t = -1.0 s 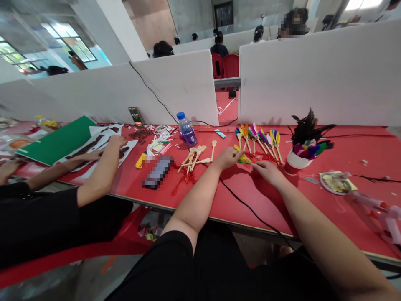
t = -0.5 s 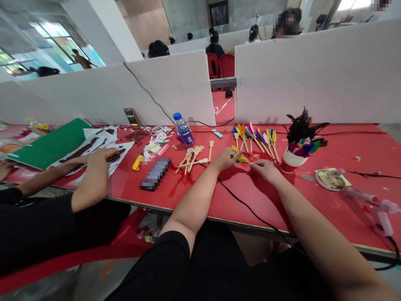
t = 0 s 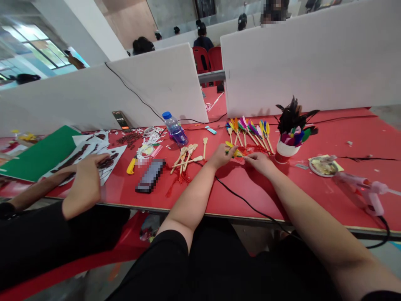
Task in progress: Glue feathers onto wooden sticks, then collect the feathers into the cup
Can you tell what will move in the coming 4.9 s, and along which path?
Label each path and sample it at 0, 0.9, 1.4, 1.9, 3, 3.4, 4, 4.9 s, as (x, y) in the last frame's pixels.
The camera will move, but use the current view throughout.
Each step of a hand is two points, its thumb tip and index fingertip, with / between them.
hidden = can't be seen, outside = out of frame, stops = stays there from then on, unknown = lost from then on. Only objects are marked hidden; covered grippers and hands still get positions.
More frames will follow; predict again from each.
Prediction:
yellow and green feather bunch: (234, 150) (233, 141) (212, 154) (235, 156) (255, 147) (286, 131) (294, 119) (295, 127)
wooden stick with red tassel: (246, 157) (241, 158) (242, 152) (236, 172) (223, 161) (219, 158) stops
left hand: (240, 145)/(227, 156) (240, 132)/(225, 145) (218, 145)/(207, 156) (245, 154)/(230, 161) (263, 157)/(252, 157) (291, 138)/(282, 141) (297, 126)/(290, 130) (292, 136)/(292, 136)
right hand: (242, 157)/(246, 164) (243, 158)/(244, 163) (241, 158)/(238, 157) (232, 170)/(234, 168) (244, 170)/(245, 167) (243, 173)/(241, 171) stops

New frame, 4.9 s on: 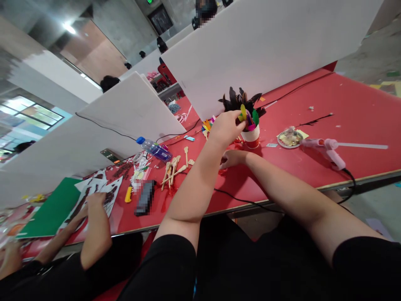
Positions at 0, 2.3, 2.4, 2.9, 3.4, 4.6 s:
yellow and green feather bunch: (242, 115) (244, 124) stops
blue and yellow feather bunch: hidden hidden hidden (200, 133) hidden (222, 144)
wooden stick with red tassel: hidden hidden hidden (198, 147) (217, 151) (215, 147)
left hand: (244, 123)/(244, 123) (233, 117)/(233, 115) (209, 116)/(210, 117) (202, 146)/(204, 150) (216, 158)/(217, 163) (213, 154)/(220, 156)

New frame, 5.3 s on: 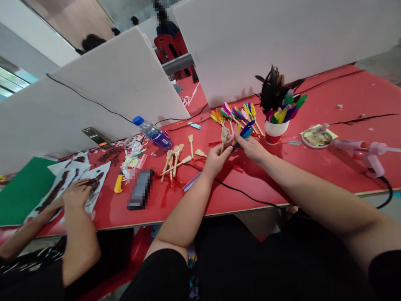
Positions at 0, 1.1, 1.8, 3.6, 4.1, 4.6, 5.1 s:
blue and yellow feather bunch: (246, 130) (302, 111) (287, 109) (283, 114) stops
wooden stick with red tassel: (224, 140) (221, 138) (213, 134) hidden (199, 143) stops
teal, orange and green feather bunch: (222, 114) (222, 114) (222, 114) (223, 130) (266, 150) (260, 133) (257, 141)
wooden stick with red tassel: (227, 128) (227, 128) (227, 128) (207, 139) (239, 157) (243, 148) (242, 149)
stick with yellow-orange feathers: (221, 121) (221, 121) (221, 121) (211, 131) (228, 152) (224, 149) (224, 149)
left hand: (233, 146)/(234, 144) (228, 143)/(229, 146) (210, 139)/(213, 137) (205, 138)/(201, 147) (227, 159)/(226, 171) (242, 148)/(241, 158) (244, 149)/(238, 160)
right hand: (232, 134)/(230, 146) (282, 115)/(284, 117) (275, 119)/(283, 118) (273, 168)/(276, 168) (255, 162)/(254, 161) (243, 136)/(237, 138) (242, 142)/(231, 145)

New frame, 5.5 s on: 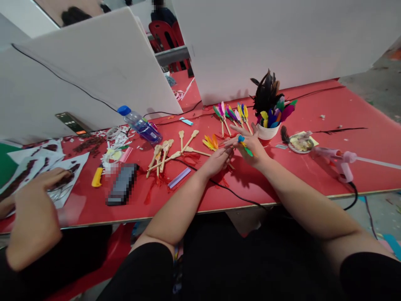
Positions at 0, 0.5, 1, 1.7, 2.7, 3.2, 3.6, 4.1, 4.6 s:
teal, orange and green feather bunch: (245, 145) (249, 142) (251, 150) hidden (251, 139) (249, 140) (250, 140) (241, 145) (244, 140)
wooden stick with red tassel: (231, 149) (235, 145) (234, 143) (233, 142) (232, 143) (231, 142) (231, 142) (218, 136) (226, 146)
left hand: (233, 147)/(228, 159) (234, 146)/(234, 155) (235, 148)/(235, 156) (233, 149)/(231, 159) (228, 149)/(229, 157) (228, 149)/(229, 156) (228, 148)/(229, 153) (217, 139)/(216, 148) (232, 153)/(230, 152)

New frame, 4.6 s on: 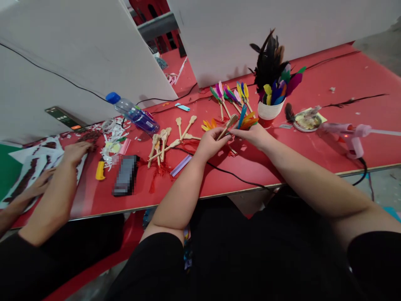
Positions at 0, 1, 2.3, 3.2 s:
wooden stick with red tassel: (227, 128) (217, 118) (225, 122) (232, 135)
left hand: (234, 136)/(232, 134) (225, 129)/(221, 131) (231, 131)/(230, 128) (234, 140)/(234, 138)
right hand: (228, 132)/(231, 132) (231, 130)/(238, 123) (227, 127)/(234, 121) (233, 139)/(234, 136)

